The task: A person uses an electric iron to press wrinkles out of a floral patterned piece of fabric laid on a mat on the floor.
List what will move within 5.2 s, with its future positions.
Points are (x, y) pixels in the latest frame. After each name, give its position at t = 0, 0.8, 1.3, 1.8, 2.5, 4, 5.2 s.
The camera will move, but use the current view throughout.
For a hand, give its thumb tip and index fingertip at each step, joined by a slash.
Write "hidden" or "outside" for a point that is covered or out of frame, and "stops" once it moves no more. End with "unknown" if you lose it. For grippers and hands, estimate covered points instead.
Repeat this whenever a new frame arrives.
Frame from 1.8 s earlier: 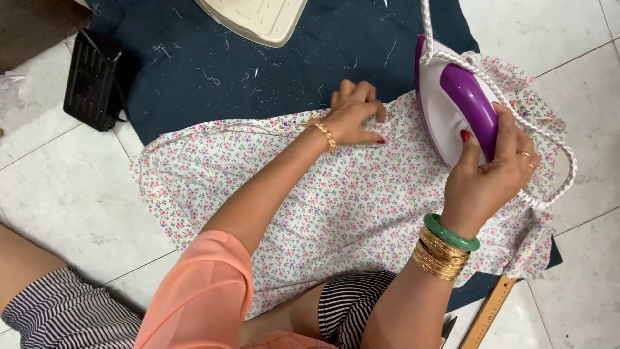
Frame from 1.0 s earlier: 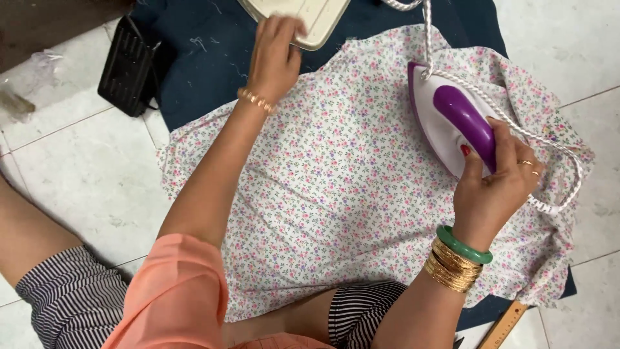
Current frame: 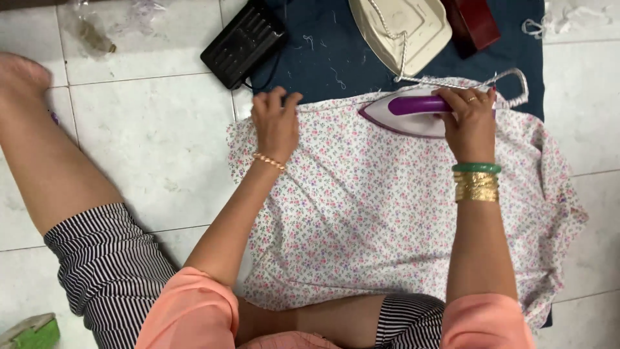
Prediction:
purple and white electric iron: (422, 112) (438, 96) (437, 95) (435, 96) (429, 96) (395, 106) (410, 95)
cream iron rest tray: (400, 31) (400, 31) (394, 25) (394, 9) (359, 20) stops
left hand: (291, 114)/(300, 98) (353, 11)/outside (371, 48)/(369, 28) (392, 27)/outside (302, 109)/(297, 109) (233, 138)/(236, 134) (230, 144)/(233, 140)
right hand: (438, 115)/(436, 92) (459, 96)/(453, 77) (458, 96)/(452, 77) (454, 97)/(449, 77) (452, 93)/(444, 76) (414, 106)/(408, 83) (435, 88)/(429, 70)

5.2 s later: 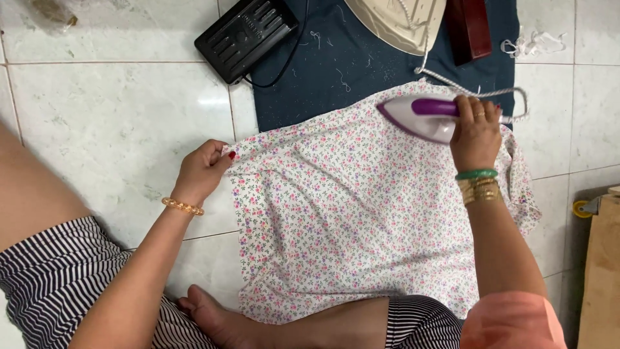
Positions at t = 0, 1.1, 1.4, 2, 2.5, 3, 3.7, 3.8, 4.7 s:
purple and white electric iron: (433, 117) (408, 94) (375, 99) (311, 120) (316, 120) (392, 101) (433, 88) (433, 87) (408, 100)
white floral fabric: (383, 204) (377, 205) (375, 208) (363, 203) (367, 207) (376, 211) (376, 201) (375, 202) (370, 212)
left hand: (228, 160)/(231, 154) (218, 163)/(214, 165) (220, 155)/(220, 154) (213, 159)/(215, 157) (216, 158)/(220, 157) (215, 159)/(218, 154) (216, 155)/(218, 149) stops
right hand: (461, 114)/(460, 95) (428, 87)/(422, 75) (394, 92)/(385, 80) (325, 116)/(312, 101) (332, 115)/(321, 100) (411, 91)/(406, 78) (462, 82)/(451, 65) (460, 80)/(450, 63) (434, 93)/(432, 81)

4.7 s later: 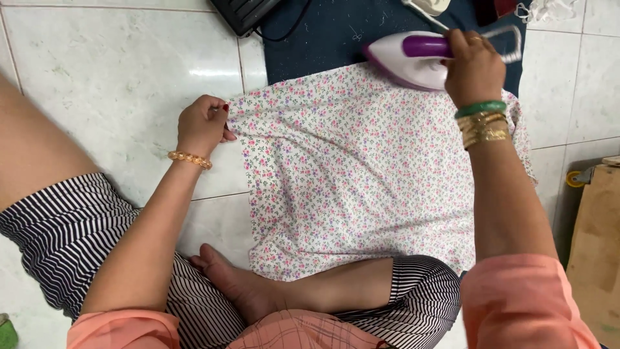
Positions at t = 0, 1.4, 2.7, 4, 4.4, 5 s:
purple and white electric iron: (424, 58) (472, 97) (430, 109) (433, 143) (433, 143) (441, 119)
white floral fabric: (383, 174) (373, 162) (378, 165) (398, 168) stops
right hand: (453, 49)/(452, 36) (491, 103)/(502, 95) (444, 118)/(463, 105) unknown

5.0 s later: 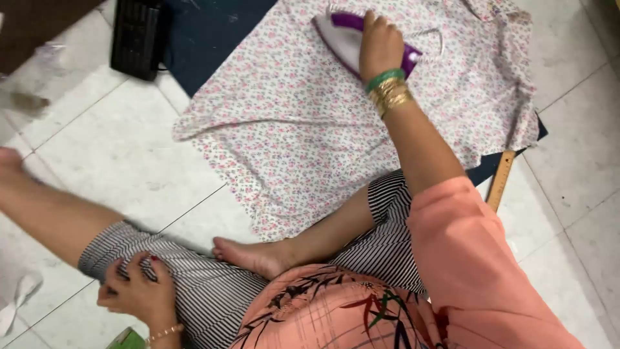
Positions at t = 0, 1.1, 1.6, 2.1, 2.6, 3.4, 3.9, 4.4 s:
purple and white electric iron: (360, 44) (448, 45) (329, 86) (273, 35) (289, 38) (280, 43) (279, 122) (320, 74)
white floral fabric: (356, 111) (356, 111) (356, 111) (356, 111) (345, 107) (346, 102) (355, 103) (358, 109)
left hand: (155, 262)/(148, 259) (139, 275)/(136, 273) (136, 277)/(131, 273) (141, 270)/(130, 262) (172, 121)/(172, 122) (212, 170)/(200, 172) (218, 193)/(219, 195) (222, 193)/(223, 193)
right hand: (377, 32)/(376, 13) (451, 66)/(446, 51) (350, 67)/(339, 56) (284, 11)/(265, 3) (302, 14)/(286, 2) (293, 20)/(282, 9) (292, 111)/(287, 101) (341, 66)/(340, 54)

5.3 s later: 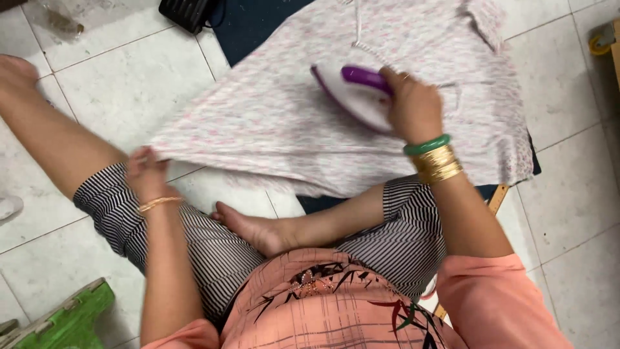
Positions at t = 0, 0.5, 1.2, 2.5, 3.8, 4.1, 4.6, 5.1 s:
purple and white electric iron: (363, 95) (436, 58) (504, 9) (485, 15) outside outside outside outside
white floral fabric: (368, 111) (262, 140) (317, 100) (324, 89) (254, 83) stops
left hand: (147, 151)/(143, 148) outside outside (236, 7)/(236, 2) (126, 174)/(122, 151) (97, 171)/(63, 154) (96, 168)/(81, 155) (94, 168)/(82, 158)
right hand: (388, 95)/(384, 70) (463, 53)/(463, 23) (514, 34)/outside (502, 38)/outside outside outside outside outside

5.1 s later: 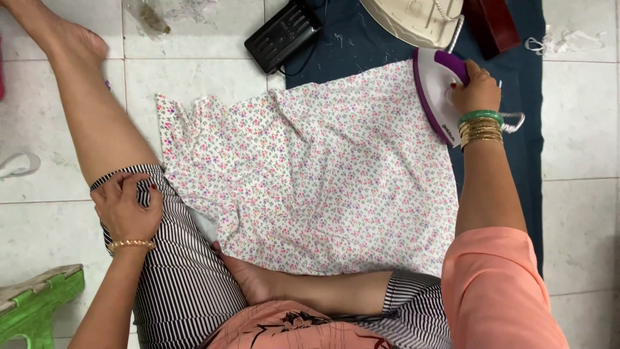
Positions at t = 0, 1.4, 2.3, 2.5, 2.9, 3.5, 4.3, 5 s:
purple and white electric iron: (444, 92) (390, 114) (377, 108) (412, 86) (448, 124) (436, 103) (477, 195) (457, 83)
left hand: (150, 189)/(147, 177) (150, 187)/(143, 178) (148, 184)/(142, 173) (147, 183)/(142, 174) (152, 183)/(145, 177) (154, 184)/(149, 175) (403, 65)/(401, 64) (384, 58)/(378, 58)
right hand: (461, 87)/(466, 62) (403, 108)/(402, 83) (396, 104)/(393, 79) (432, 83)/(435, 58) (464, 121)/(473, 98) (454, 97)/(461, 76) (491, 207)/(498, 181) (473, 88)/(484, 62)

